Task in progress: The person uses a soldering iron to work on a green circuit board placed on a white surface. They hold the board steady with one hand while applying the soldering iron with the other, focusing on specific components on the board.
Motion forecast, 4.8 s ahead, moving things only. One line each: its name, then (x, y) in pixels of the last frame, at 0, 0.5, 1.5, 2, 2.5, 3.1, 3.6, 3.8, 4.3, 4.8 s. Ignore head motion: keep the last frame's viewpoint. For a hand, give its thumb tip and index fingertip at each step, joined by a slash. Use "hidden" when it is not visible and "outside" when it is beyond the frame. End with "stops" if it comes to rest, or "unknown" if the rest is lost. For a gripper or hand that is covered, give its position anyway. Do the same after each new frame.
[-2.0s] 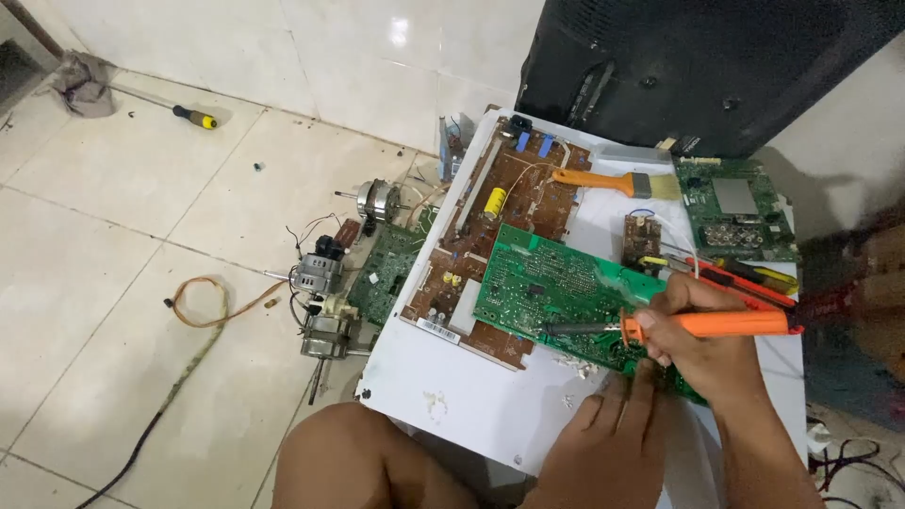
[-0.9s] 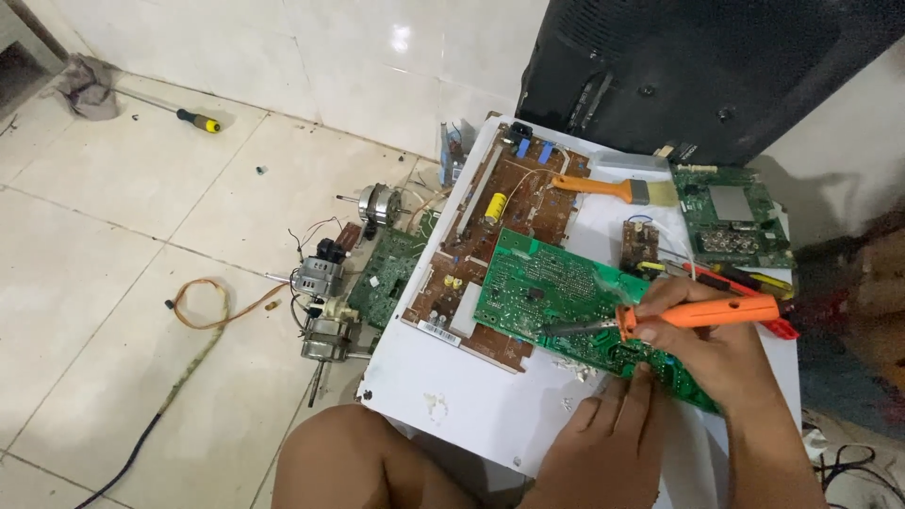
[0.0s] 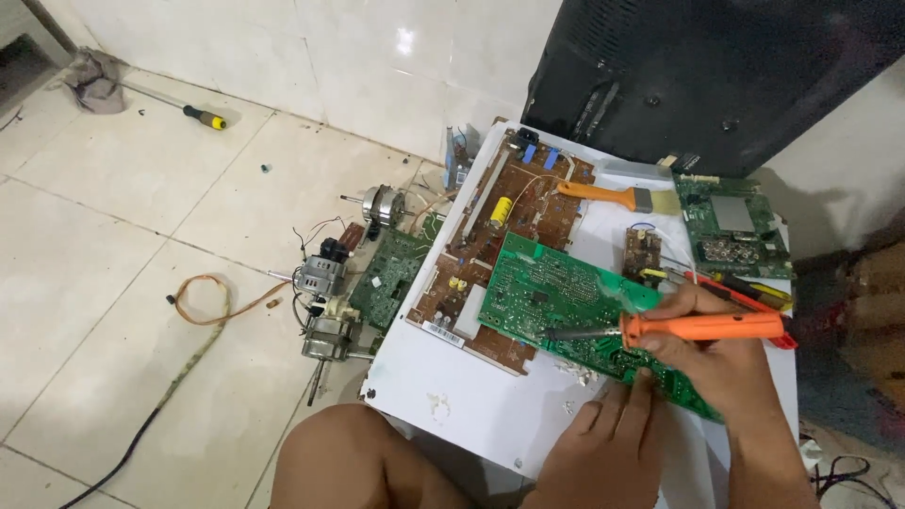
orange soldering iron: (669, 329) (669, 331) (667, 331) (674, 320) (670, 327) (669, 329) (663, 341) (660, 348) (650, 373) (639, 363)
right hand: (644, 338)/(652, 324) (646, 331)/(647, 323) (641, 337)/(641, 324) (658, 304)/(682, 330) (652, 309)/(675, 334) (649, 312)/(671, 336) (634, 346)/(638, 332) (632, 353)/(634, 335) (630, 362)/(643, 376) (617, 374)/(608, 348)

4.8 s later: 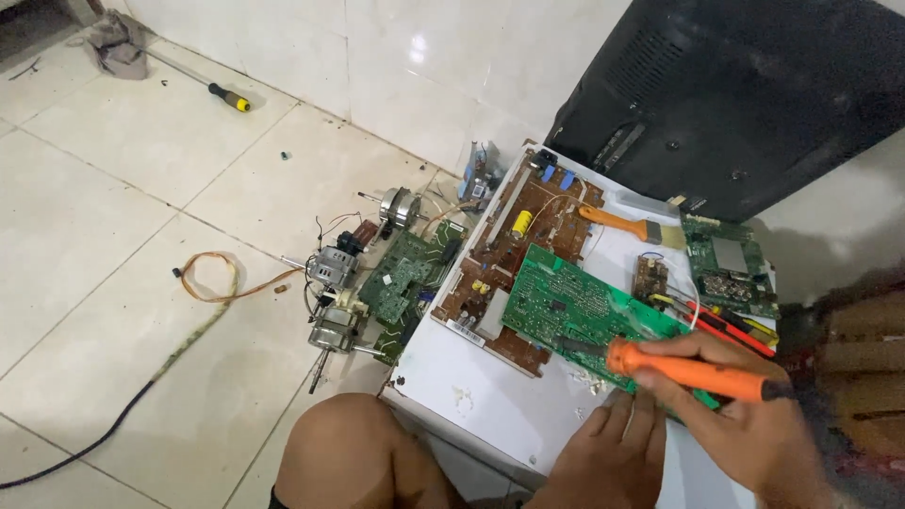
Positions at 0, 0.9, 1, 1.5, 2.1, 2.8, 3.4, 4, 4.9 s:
orange soldering iron: (665, 369) (672, 348) (674, 351) (670, 324) (691, 319) (743, 311) (768, 319) stops
long green circuit board: (617, 335) (617, 334) (617, 334) (613, 334) (615, 337) (615, 337) (638, 329) stops
left hand: (657, 444)/(661, 402) (665, 459)/(658, 400) (668, 458)/(657, 402) (668, 448)/(659, 392) (654, 452)/(660, 447) (515, 338)/(514, 312) (584, 336)/(572, 340) (584, 349)/(555, 346) (594, 346)/(556, 341)
right hand: (644, 377)/(636, 354) (657, 345)/(657, 348) (658, 346)/(660, 356) (657, 310)/(682, 332) (687, 308)/(705, 322) (755, 307)/(757, 308) (781, 310)/(775, 328) stops

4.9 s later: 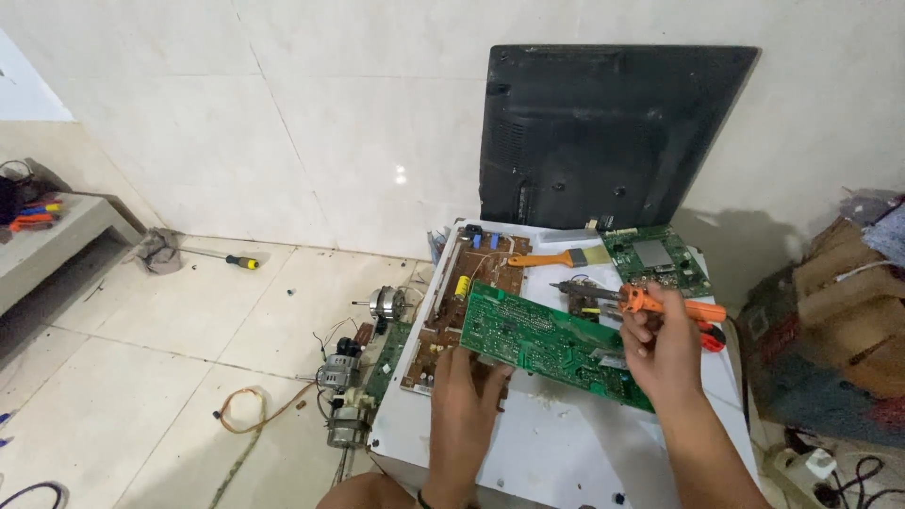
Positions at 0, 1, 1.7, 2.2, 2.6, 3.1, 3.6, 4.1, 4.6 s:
orange soldering iron: (645, 301) (637, 305) (621, 317) (601, 331) (597, 331) (598, 331) (597, 335) (597, 338) (603, 330)
right hand: (652, 291)/(657, 305) (638, 294)/(640, 301) (618, 305)/(630, 319) (593, 316)/(618, 333) (590, 317)/(613, 335) (592, 318)/(612, 333) (591, 320)/(614, 337) (589, 323)/(614, 337) (595, 319)/(620, 333)

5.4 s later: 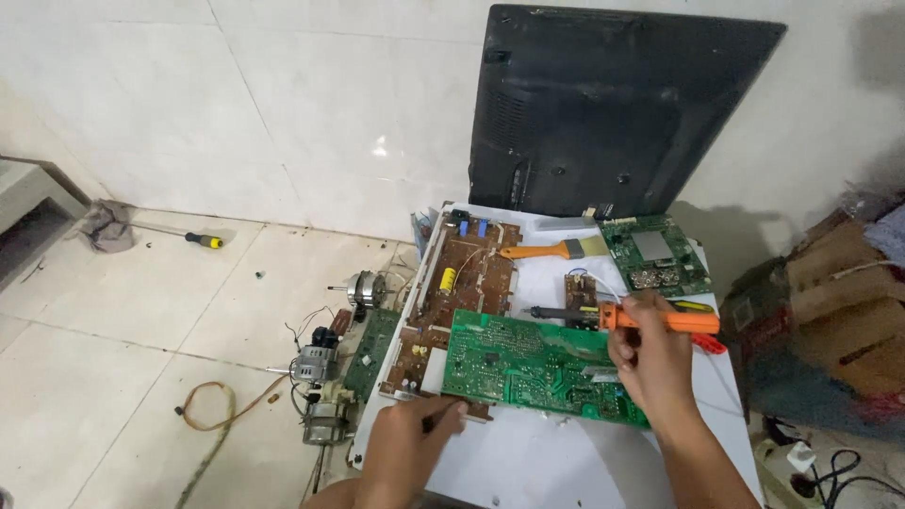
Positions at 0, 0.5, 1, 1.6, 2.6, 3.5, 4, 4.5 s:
orange soldering iron: (629, 318) (628, 294) (639, 340) (622, 338) (624, 342) (631, 360) (632, 356) (633, 352)
left hand: (462, 410)/(462, 406) (471, 229)/(484, 232) (483, 278)/(483, 287) (495, 294)/(477, 304) (495, 303)/(490, 303) stops
right hand: (625, 305)/(637, 318) (624, 276)/(642, 298) (626, 315)/(636, 316) (614, 317)/(632, 336) (611, 323)/(640, 339) (631, 327)/(631, 320) unknown

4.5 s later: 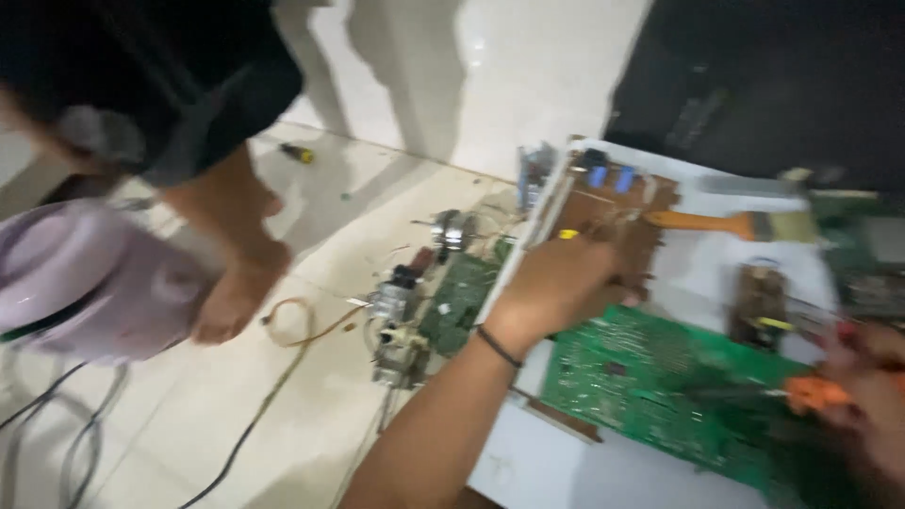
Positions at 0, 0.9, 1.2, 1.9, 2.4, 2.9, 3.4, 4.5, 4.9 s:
orange soldering iron: (823, 394) (848, 397) (855, 395) (848, 400) (845, 406) (866, 408) outside outside (894, 444)
long green circuit board: (693, 403) (709, 409) (709, 409) (703, 408) (702, 408) (703, 408) (710, 410) stops
left hand: (625, 300)/(625, 294) (632, 300)/(625, 303) (630, 301)/(623, 298) (626, 300)/(628, 290) (625, 299)/(629, 299) (634, 305)/(627, 305) (645, 311)/(628, 310) (641, 314)/(613, 313) (640, 316)/(616, 309)
right hand: (832, 359)/(832, 338) (828, 358)/(876, 403) (837, 358)/(883, 402) (831, 360)/(874, 410) (831, 363)/(871, 413) (855, 360)/(874, 406) (898, 371)/outside (884, 384)/outside (868, 398)/outside

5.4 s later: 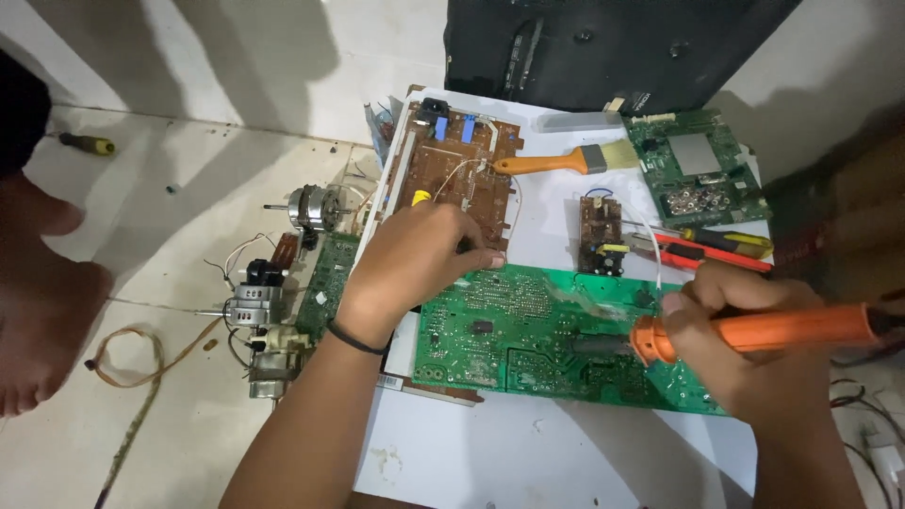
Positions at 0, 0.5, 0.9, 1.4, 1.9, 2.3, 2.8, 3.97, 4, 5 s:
orange soldering iron: (701, 336) (710, 328) (714, 305) (708, 308) (709, 322) (703, 328) (700, 334) (698, 327) (699, 330) (699, 321)
right hand: (673, 301)/(740, 338) (693, 286)/(724, 339) (694, 269)/(739, 310) (690, 270)/(724, 313) (690, 284)/(729, 328) (677, 289)/(734, 334) (660, 303)/(718, 340) (656, 309)/(696, 342) (654, 313)/(694, 343) (658, 305)/(694, 338)

